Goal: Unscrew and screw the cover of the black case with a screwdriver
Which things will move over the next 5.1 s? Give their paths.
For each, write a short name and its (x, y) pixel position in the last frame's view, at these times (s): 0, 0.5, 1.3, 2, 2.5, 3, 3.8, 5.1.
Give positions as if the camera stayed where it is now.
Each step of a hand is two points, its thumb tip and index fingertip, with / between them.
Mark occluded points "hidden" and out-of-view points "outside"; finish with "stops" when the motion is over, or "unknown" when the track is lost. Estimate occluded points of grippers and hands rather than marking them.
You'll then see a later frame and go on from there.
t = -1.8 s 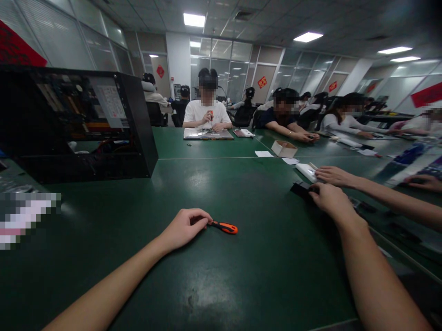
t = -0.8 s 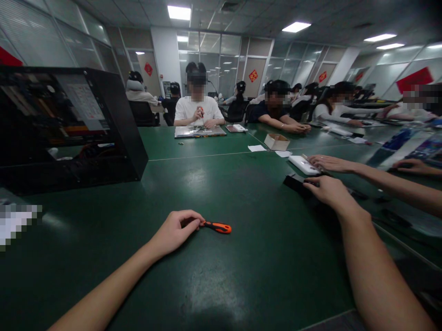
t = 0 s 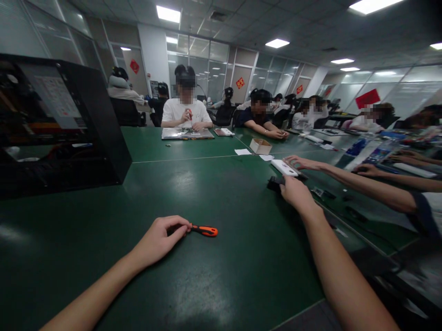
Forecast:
orange and black screwdriver: (200, 229) (200, 229) (198, 230) (200, 230) (195, 226) (186, 211) (182, 204) (203, 196)
black case with green circuit board: hidden (324, 216) (324, 216) (324, 216) (324, 216) (303, 217) (189, 239) (192, 238)
flat black case cover: hidden hidden hidden hidden hidden (304, 210) (189, 231) (191, 232)
black plastic case: (278, 186) (276, 188) (273, 183) (275, 184) (278, 187) (267, 190) stops
left hand: (189, 227)/(194, 230) (189, 228)/(194, 232) (186, 227)/(192, 231) (186, 231)/(195, 229) (187, 231)/(193, 228) (179, 220)/(186, 213) (175, 216)/(181, 209) (193, 242)/(196, 225)
right hand: (281, 186)/(281, 178) (268, 188)/(273, 179) (268, 182)/(275, 178) (268, 182)/(276, 178) (271, 182)/(282, 173) (298, 213)/(299, 207) (197, 218)/(197, 193) (200, 190)/(204, 190)

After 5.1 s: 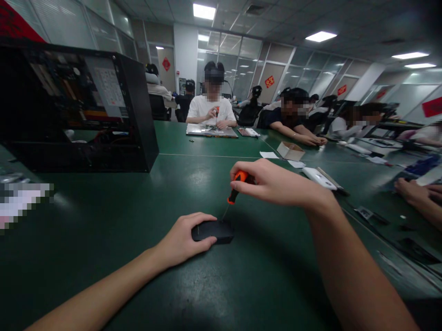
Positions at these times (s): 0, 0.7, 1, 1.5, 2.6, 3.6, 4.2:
orange and black screwdriver: (233, 194) (235, 195) (235, 198) (226, 206) (224, 212) (227, 210) (227, 209)
right hand: (231, 187)/(234, 188) (239, 195)/(233, 194) (232, 199)/(232, 198) (224, 207)/(220, 207) (220, 215)/(219, 216) (223, 210)/(218, 208) (223, 208)/(218, 205)

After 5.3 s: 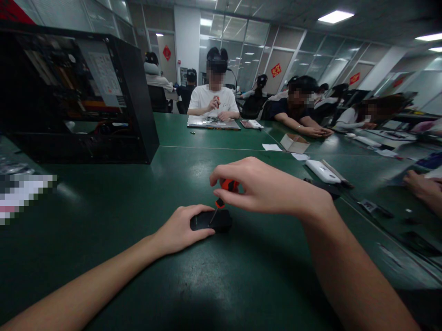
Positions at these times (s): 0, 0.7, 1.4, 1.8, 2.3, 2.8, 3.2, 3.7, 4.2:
orange and black screwdriver: (223, 197) (218, 206) (264, 195) (261, 196) (244, 200) (237, 200) (229, 209) (232, 205) (224, 208)
right hand: (219, 195)/(214, 192) (220, 209)/(206, 208) (268, 176)/(270, 170) (263, 177)/(264, 174) (243, 179)/(245, 189) (236, 184)/(243, 199) (224, 204)/(234, 209) (227, 211)/(231, 206) (227, 212)/(218, 203)

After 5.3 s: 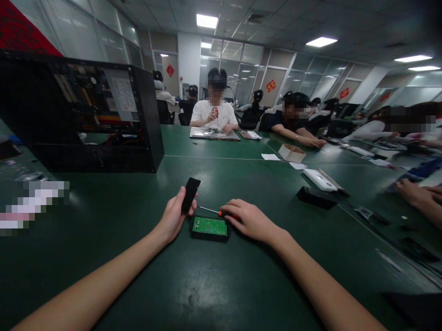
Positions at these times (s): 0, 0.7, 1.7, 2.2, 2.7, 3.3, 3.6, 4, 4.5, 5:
orange and black screwdriver: (220, 213) (220, 213) (223, 218) (225, 221) (222, 232) (221, 235) (221, 237) (222, 235) stops
black case with green circuit board: (210, 229) (219, 223) (358, 232) stops
flat black case cover: (190, 196) (194, 193) (202, 208) (324, 200) (349, 220) (347, 220) (348, 222) (347, 218) (351, 216) (345, 217)
left hand: (186, 186)/(198, 196) (190, 188)/(197, 198) (211, 212)/(215, 209) (211, 213)/(213, 211) (214, 218)/(217, 217) (215, 220)/(217, 222) stops
right hand: (227, 216)/(220, 212) (219, 231)/(212, 210) (210, 222)/(203, 210) (315, 199)/(315, 189) (341, 216)/(340, 209) (343, 221)/(338, 211) (354, 225)/(349, 216) (354, 225)/(347, 220) (355, 224)/(345, 218) (347, 226)/(340, 214)

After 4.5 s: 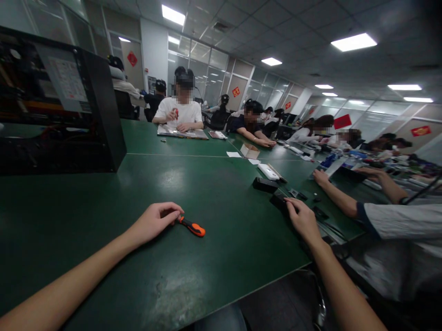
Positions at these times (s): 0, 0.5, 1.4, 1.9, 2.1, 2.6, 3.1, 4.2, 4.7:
orange and black screwdriver: (189, 224) (188, 226) (184, 225) (187, 223) (186, 223) (187, 222) (186, 222) (188, 221) (181, 198)
black plastic case: (265, 186) (265, 186) (265, 186) (265, 186) (265, 186) (265, 186) (265, 186) (265, 186) (249, 183)
left hand: (183, 213)/(184, 216) (183, 214)/(185, 218) (166, 196)/(169, 197) (170, 199)/(172, 199) (169, 197)/(171, 198) (168, 196)/(169, 196) (168, 200)/(170, 198) (178, 219)/(183, 220) (172, 202)/(177, 206)
right hand: (287, 203)/(282, 200) (283, 205)/(279, 198) (314, 186)/(317, 178) unknown

